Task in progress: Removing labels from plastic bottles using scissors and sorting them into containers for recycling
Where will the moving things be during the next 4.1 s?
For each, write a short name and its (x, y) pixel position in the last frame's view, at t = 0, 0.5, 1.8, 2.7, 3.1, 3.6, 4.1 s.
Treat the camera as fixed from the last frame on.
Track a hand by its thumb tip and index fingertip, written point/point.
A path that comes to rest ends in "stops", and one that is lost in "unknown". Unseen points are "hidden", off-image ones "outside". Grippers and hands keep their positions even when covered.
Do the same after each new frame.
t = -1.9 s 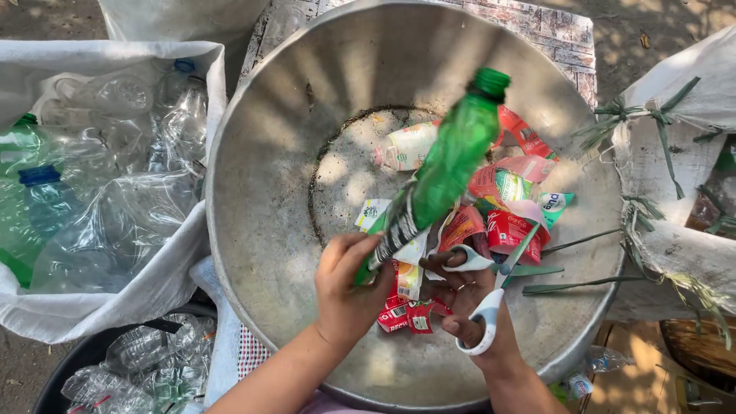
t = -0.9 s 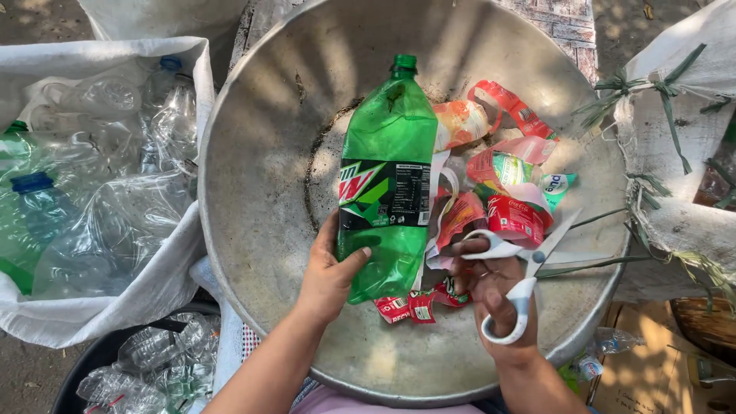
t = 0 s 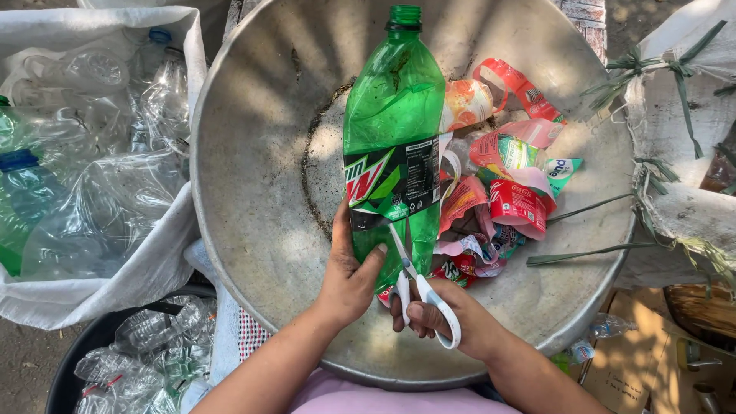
green plastic bottle: (393, 149) (352, 132) (369, 150) (370, 147) (382, 148) (383, 148) (395, 149)
white-handled scissors: (414, 279) (426, 260) (419, 259) (422, 257) (429, 254) (429, 253) (436, 252)
Mountain Dew label: (391, 182) (364, 171) (372, 179) (373, 178) (382, 182) (384, 182) (391, 188)
left hand: (379, 254)/(353, 193) (375, 247)/(351, 201) (385, 244)/(374, 226) (378, 243)/(370, 223) (382, 247)/(375, 228) (379, 245)/(376, 225) (385, 249)/(382, 229)
right hand: (410, 311)/(399, 316) (413, 283)/(415, 298) (400, 288)/(413, 303) (411, 286)/(427, 302) (416, 279)/(428, 298) (411, 283)/(424, 297) (420, 274)/(430, 293)

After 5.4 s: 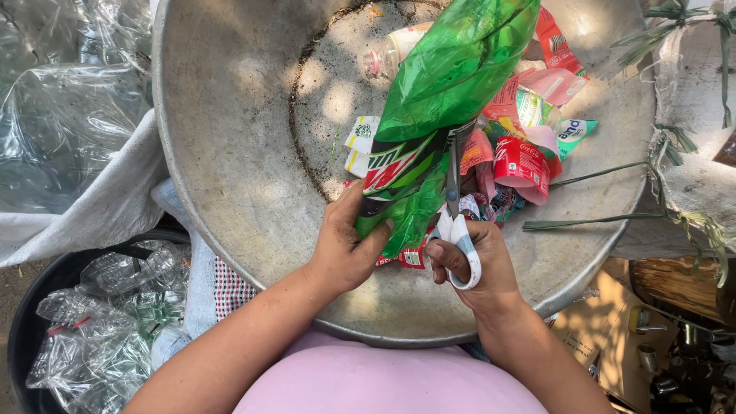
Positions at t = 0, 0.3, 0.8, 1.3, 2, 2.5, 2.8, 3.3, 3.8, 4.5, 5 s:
green plastic bottle: (443, 103) (447, 106) (402, 104) (287, 57) (429, 122) (418, 131) (416, 146) (391, 146) (407, 161) (407, 162) (400, 151)
white-handled scissors: (454, 213) (458, 213) (470, 203) (442, 223) (447, 226) (451, 228) stops
Mountain Dew label: (412, 164) (413, 168) (393, 138) (313, 110) (435, 158) (411, 156) (480, 165) (440, 181) (463, 182) (457, 175) (471, 150)
left hand: (390, 221)/(394, 186) (389, 222)/(396, 188) (380, 214)/(380, 183) (342, 184)/(320, 167) (412, 217)/(405, 199) (391, 213)/(376, 168) (394, 205)/(378, 151) (402, 241)/(394, 176) (388, 233)/(394, 216) (379, 233)/(387, 209) (417, 226)/(404, 200)
right hand: (426, 244)/(440, 264) (433, 242)/(444, 267) (432, 230)/(439, 245) (471, 244)/(471, 247) (440, 184)/(509, 120) (480, 163)/(481, 147) (450, 187)/(454, 176) (433, 205)/(431, 179) (453, 197)/(457, 196) (470, 189)/(461, 180) (490, 171)/(485, 155)

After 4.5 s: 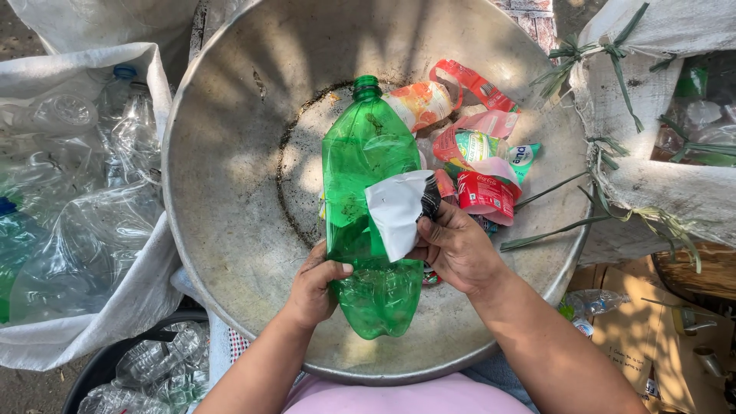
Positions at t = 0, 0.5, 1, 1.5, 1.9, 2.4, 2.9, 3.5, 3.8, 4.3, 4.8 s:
green plastic bottle: (363, 207) (356, 199) (385, 202) (360, 196) (372, 197) (360, 212) (347, 199) (305, 175) (205, 205) (145, 262) outside
Mountain Dew label: (400, 210) (400, 189) (442, 185) (480, 184) (462, 192) (438, 200) (517, 157) stops
left hand: (350, 272)/(355, 250) (381, 260)/(367, 239) (384, 263)/(376, 240) (359, 249)/(345, 230) (353, 244)/(322, 206) (367, 258)/(357, 233) (341, 241)/(332, 224) (260, 247)/(213, 211) (143, 330)/(66, 299) outside outside
right hand: (424, 220)/(415, 214) (429, 202)/(425, 190) (395, 225)/(408, 203) (477, 179)/(464, 174) (424, 216)/(422, 194) (411, 216)/(408, 202) (412, 225)/(412, 194) (362, 246)/(353, 188) (281, 303)/(253, 234) outside/(156, 342) outside

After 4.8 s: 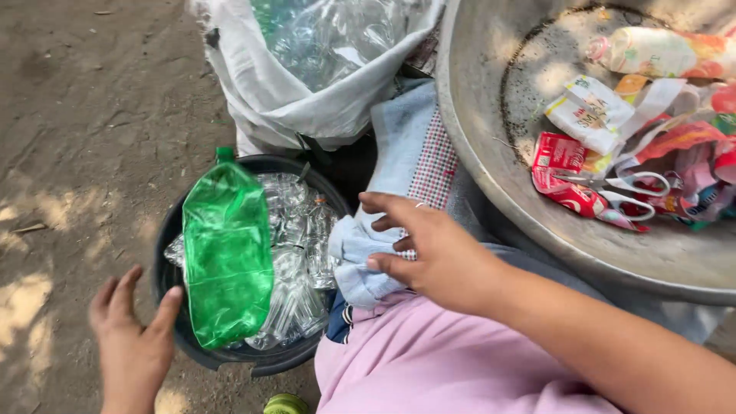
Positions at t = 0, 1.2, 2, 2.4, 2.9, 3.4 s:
light blue towel: (397, 195) (397, 195) (540, 295) (539, 299) (553, 301) (567, 304)
left hand: (176, 296)/(144, 271) (433, 290)/(430, 272) (424, 294)/(442, 297) (450, 331)/(454, 309) (475, 310)/(472, 295) (487, 291)/(472, 281)
right hand: (381, 265)/(367, 203) (627, 378)/(640, 332) (634, 407)/(629, 348) (615, 413)/(595, 328) (620, 376)/(613, 326) (610, 373)/(620, 344)

